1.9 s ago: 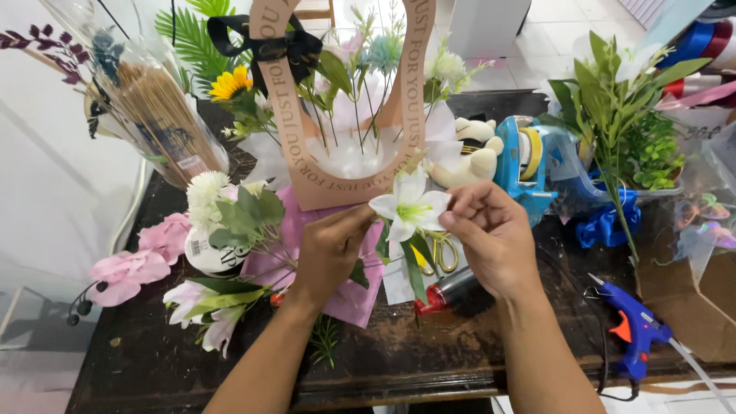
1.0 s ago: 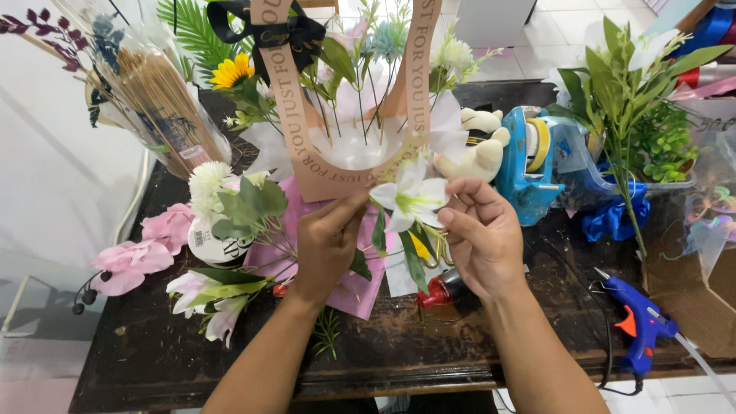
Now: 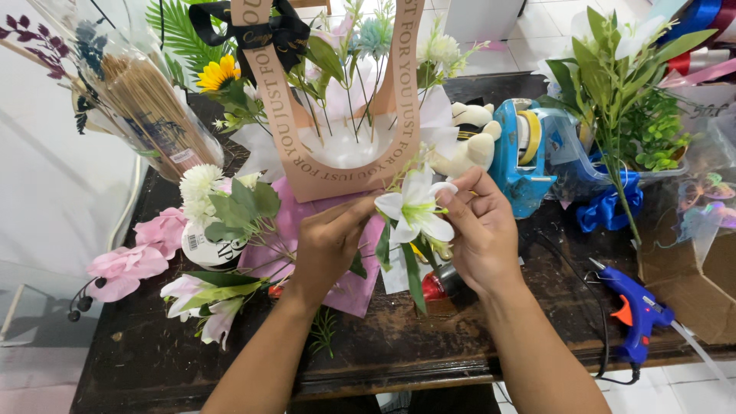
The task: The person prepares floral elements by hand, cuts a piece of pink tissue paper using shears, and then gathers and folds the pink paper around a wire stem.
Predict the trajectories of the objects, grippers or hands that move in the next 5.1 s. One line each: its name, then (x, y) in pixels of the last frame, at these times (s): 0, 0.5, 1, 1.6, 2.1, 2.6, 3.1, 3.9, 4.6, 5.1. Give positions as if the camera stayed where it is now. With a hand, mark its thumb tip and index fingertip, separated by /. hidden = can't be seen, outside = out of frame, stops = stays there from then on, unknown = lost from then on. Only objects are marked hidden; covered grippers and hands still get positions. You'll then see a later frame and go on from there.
white artificial lily sprig with green leaves: (413, 214) (412, 212) (420, 217) (415, 206) (399, 195) (364, 160) (360, 160) (350, 155) (362, 147) (351, 152)
left hand: (366, 219)/(382, 211) (367, 213)/(387, 203) (374, 225)/(389, 214) (364, 216)/(380, 207) (370, 219)/(382, 212) (377, 217)/(394, 205) (377, 204)/(382, 205) (366, 198)/(368, 206) (372, 204)/(371, 196) (364, 204)/(367, 215)
right hand: (447, 198)/(454, 198) (459, 194)/(442, 196) (460, 201)/(453, 198) (449, 199)/(452, 197) (467, 188)/(450, 197) (379, 246)/(386, 264) (380, 246)/(373, 252) (378, 243)/(369, 247) (380, 237)/(370, 244) (373, 246)/(381, 258)

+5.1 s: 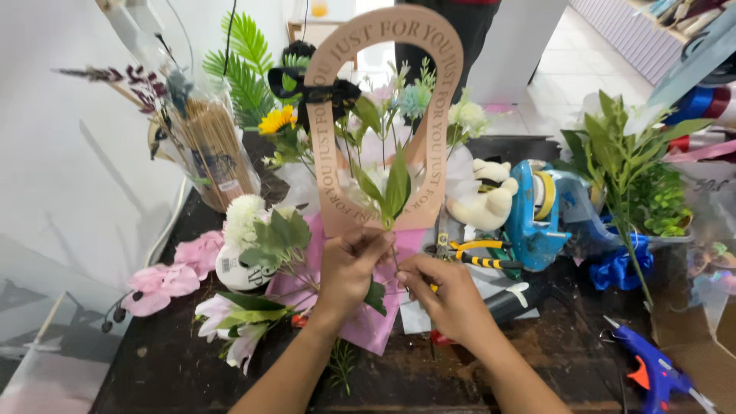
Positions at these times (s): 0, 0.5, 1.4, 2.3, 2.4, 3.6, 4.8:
white artificial lily sprig with green leaves: (386, 195) (401, 194) (413, 184) (376, 181) (372, 180) (369, 172) (366, 176)
yellow artificial sunflower stem: hidden hidden hidden (379, 295) (388, 283) (448, 277) (443, 316)
left hand: (394, 243)/(396, 253) (404, 250)/(408, 251) (409, 250)/(407, 251) (379, 245)/(375, 241) (377, 245)/(374, 241) (370, 243)/(371, 236) (381, 239)/(377, 233)
right hand: (400, 282)/(406, 295) (407, 276)/(407, 290) (409, 271)/(402, 275) (389, 319)/(375, 309) (401, 308)/(390, 296) (431, 283)/(423, 282) (452, 264)/(446, 249)

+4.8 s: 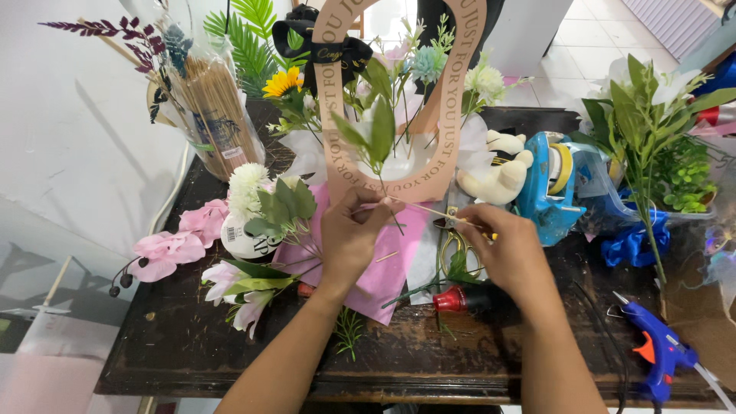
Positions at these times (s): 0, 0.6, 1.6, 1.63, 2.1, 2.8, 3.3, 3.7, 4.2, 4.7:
white artificial lily sprig with green leaves: (376, 143) (403, 156) (421, 156) (423, 155) (417, 154) (420, 156) (417, 162) (411, 157) (416, 155) (420, 152)
thin wooden skewer: (435, 213) (446, 224) (441, 227) (442, 225) (434, 214) (438, 215) (559, 188) (481, 239) (431, 257) (435, 257)
left hand: (391, 210)/(386, 203) (410, 224)/(409, 220) (417, 231)/(421, 230) (417, 231)/(422, 230) (419, 225)/(421, 221) (422, 227)/(425, 222) (412, 229)/(412, 225) (411, 228)/(409, 224) (423, 227)/(421, 219) (424, 226)/(424, 220)
right hand: (462, 236)/(457, 221) (453, 236)/(445, 234) (468, 233)/(461, 232) (468, 232)/(462, 231) (462, 216)/(456, 214) (469, 211)/(460, 207) (583, 189)/(579, 190) (484, 206)/(481, 207) (427, 237)/(428, 229) (425, 238)/(429, 232)

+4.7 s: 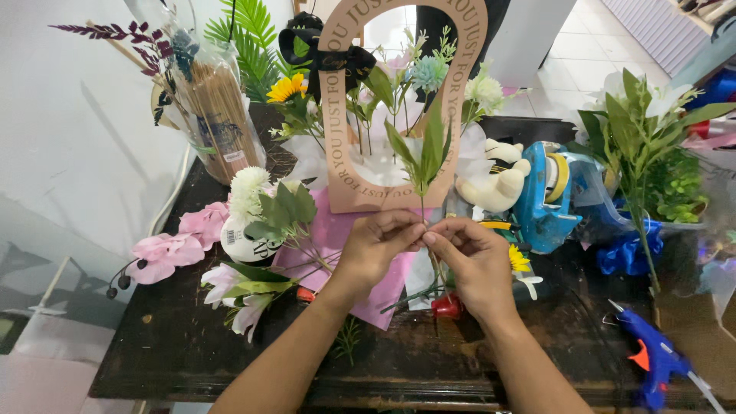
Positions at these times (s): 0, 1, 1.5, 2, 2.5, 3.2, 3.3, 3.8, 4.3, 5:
white artificial lily sprig with green leaves: (422, 159) (417, 156) (406, 162) (404, 163) (396, 165) (416, 177) (424, 180) (423, 177) (409, 174) (408, 177)
left hand: (424, 231)/(424, 225) (425, 235)/(421, 223) (423, 232)/(420, 222) (423, 231)/(420, 223) (425, 225)/(424, 221) (432, 247)/(432, 242) (438, 251)/(438, 249) (436, 251)/(436, 248) (425, 241)/(428, 236) (426, 246)/(429, 238)
right hand: (425, 243)/(429, 237) (428, 244)/(431, 229) (426, 245)/(428, 234) (425, 245)/(426, 232) (422, 247)/(425, 233) (568, 211)/(573, 219) (568, 211)/(564, 219) (565, 235)/(567, 240) (459, 226)/(454, 220) (427, 255)/(431, 263)

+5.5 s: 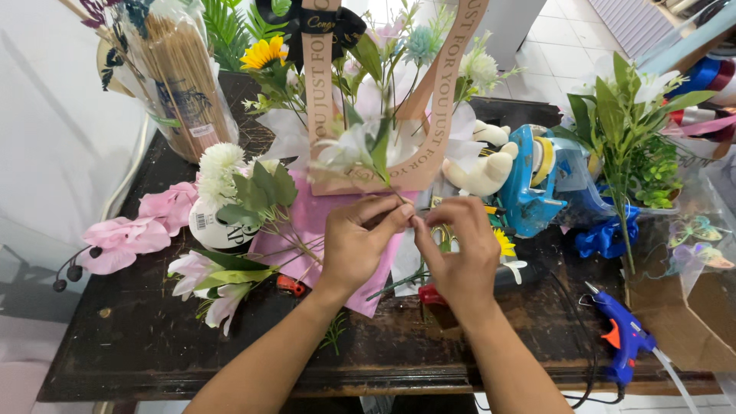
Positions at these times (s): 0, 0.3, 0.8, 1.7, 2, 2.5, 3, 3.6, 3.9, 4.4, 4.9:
white artificial lily sprig with green leaves: (370, 154) (364, 158) (376, 156) (352, 154) (359, 149) (375, 148) (382, 138) (399, 143) (364, 153) (384, 144) (393, 146)
thin wooden skewer: (419, 219) (415, 221) (420, 217) (415, 225) (418, 225) (417, 233) (417, 231) (422, 244) (426, 229) (422, 244) (428, 248)
left hand: (414, 214)/(412, 210) (409, 212)/(411, 209) (420, 217)/(418, 208) (399, 203)/(398, 201) (407, 209)/(405, 202) (415, 219)/(419, 210) (424, 223)/(420, 210) (424, 234)/(411, 194) (427, 219)/(418, 198) (417, 222)/(418, 225) (427, 230)/(426, 229)
right hand: (418, 224)/(427, 222) (420, 225)/(421, 222) (421, 226)/(421, 227) (416, 225)/(413, 222) (426, 224)/(423, 230) (423, 227)/(414, 232) (420, 228)/(420, 232) (425, 234)/(416, 238) (425, 226)/(418, 231) (557, 200)/(567, 201) (557, 207)/(557, 210)

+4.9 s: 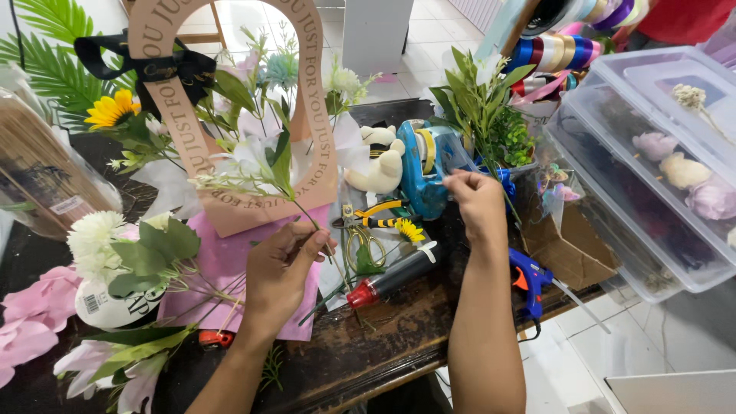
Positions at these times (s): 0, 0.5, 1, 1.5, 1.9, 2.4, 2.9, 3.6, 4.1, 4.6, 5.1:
white artificial lily sprig with green leaves: (270, 170) (251, 171) (272, 170) (271, 167) (225, 176) (217, 186) (189, 181) (207, 189) (206, 195) (222, 184) (245, 166)
thin wooden skewer: (332, 255) (317, 252) (329, 265) (327, 261) (316, 238) (307, 232) (305, 237) (318, 240) (310, 233) (318, 237) (322, 240)
left hand: (325, 239)/(327, 238) (313, 237)/(313, 237) (322, 240)/(323, 241) (320, 243)/(322, 246) (305, 225)/(308, 229) (307, 226)/(303, 223) (284, 219)/(285, 223) (299, 220)/(301, 220) (298, 223)/(301, 223) (299, 227)/(305, 224) (321, 234)/(315, 225)
right hand: (444, 186)/(446, 188) (433, 185)/(435, 185) (333, 254)/(333, 264) (327, 257)/(335, 260) (317, 241)/(334, 237) (310, 242)/(309, 241) (328, 233)/(323, 221) (319, 243)/(312, 229) (313, 239)/(311, 239) (325, 234)/(322, 239) (325, 233)/(322, 239)

